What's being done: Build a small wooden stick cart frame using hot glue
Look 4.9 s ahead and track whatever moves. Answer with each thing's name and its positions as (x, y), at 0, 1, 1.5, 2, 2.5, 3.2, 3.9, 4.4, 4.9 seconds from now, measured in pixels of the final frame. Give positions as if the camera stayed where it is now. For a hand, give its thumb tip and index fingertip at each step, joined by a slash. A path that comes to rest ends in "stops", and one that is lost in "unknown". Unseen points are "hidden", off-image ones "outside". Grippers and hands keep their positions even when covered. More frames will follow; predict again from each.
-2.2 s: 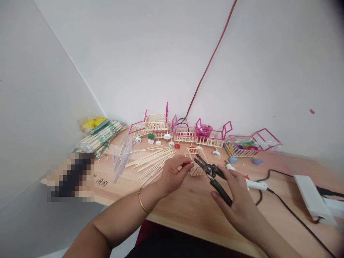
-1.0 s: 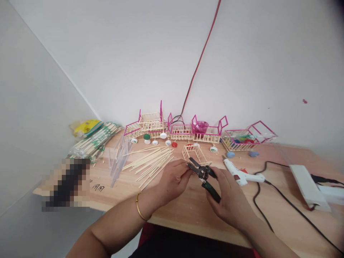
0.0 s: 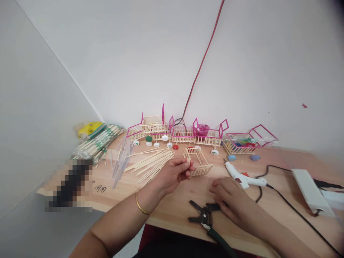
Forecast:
unpainted wooden stick cart frame: (198, 161) (198, 161) (198, 161) (198, 160) (189, 166) (187, 162) (190, 166) stops
white hot glue gun: (240, 177) (240, 177) (240, 177) (240, 177) (240, 177) (240, 177) (240, 177) (236, 174) (235, 169)
short wooden stick piece: (190, 164) (201, 179) (202, 181) (198, 172) (201, 174) (202, 161) (203, 149) (205, 144) (203, 145)
short wooden stick piece: hidden (204, 178) (204, 181) (214, 170) (212, 165) (206, 172) stops
left hand: (192, 164)/(193, 165) (203, 181)/(203, 184) (207, 186)/(210, 178) (202, 177)/(200, 170) (204, 179)/(203, 171) (200, 182)/(195, 184) (205, 150)/(205, 152) (208, 144)/(206, 146) (207, 146)/(205, 146)
right hand: (219, 200)/(209, 194) (205, 177)/(204, 181) (205, 179)/(203, 184) (214, 169)/(214, 172) (214, 164)/(211, 164) (212, 170)/(206, 168) (253, 160)/(245, 157) (249, 182)/(237, 171) unknown

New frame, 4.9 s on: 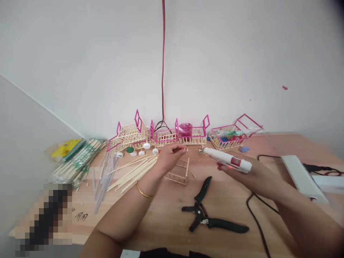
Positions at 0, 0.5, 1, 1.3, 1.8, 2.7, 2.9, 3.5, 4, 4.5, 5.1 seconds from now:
white hot glue gun: (223, 169) (219, 164) (218, 164) (217, 164) (217, 163) (215, 162) (216, 162) (217, 161) (221, 159) stops
short wooden stick piece: (185, 150) (186, 151) (187, 152) (187, 152) (188, 152) (189, 152) (189, 152) (190, 152) (192, 154) stops
left hand: (188, 150)/(188, 151) (188, 152)/(187, 152) (188, 154)/(188, 153) (188, 153)/(189, 151) (189, 152)/(190, 151) (189, 153)/(190, 152) (189, 153)/(190, 151) (190, 153)/(191, 151) (192, 154)/(194, 154) stops

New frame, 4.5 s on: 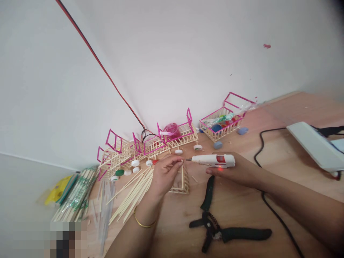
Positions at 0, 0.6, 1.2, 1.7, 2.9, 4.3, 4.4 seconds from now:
white hot glue gun: (213, 161) (212, 162) (213, 162) (213, 164) (209, 174) stops
short wooden stick piece: (182, 161) (182, 161) (182, 162) (164, 150) (174, 162) (183, 165) (183, 165)
left hand: (182, 162)/(185, 160) (183, 162)/(186, 160) (181, 161)/(184, 158) (164, 153)/(162, 147) (175, 163)/(174, 161) (183, 168)/(182, 165) (183, 168)/(182, 165)
right hand: (207, 170)/(207, 169) (206, 171)/(208, 171) (207, 171)/(208, 170) (210, 170)/(215, 165) (192, 167)/(190, 164) (188, 164)/(182, 166) (188, 164)/(182, 166)

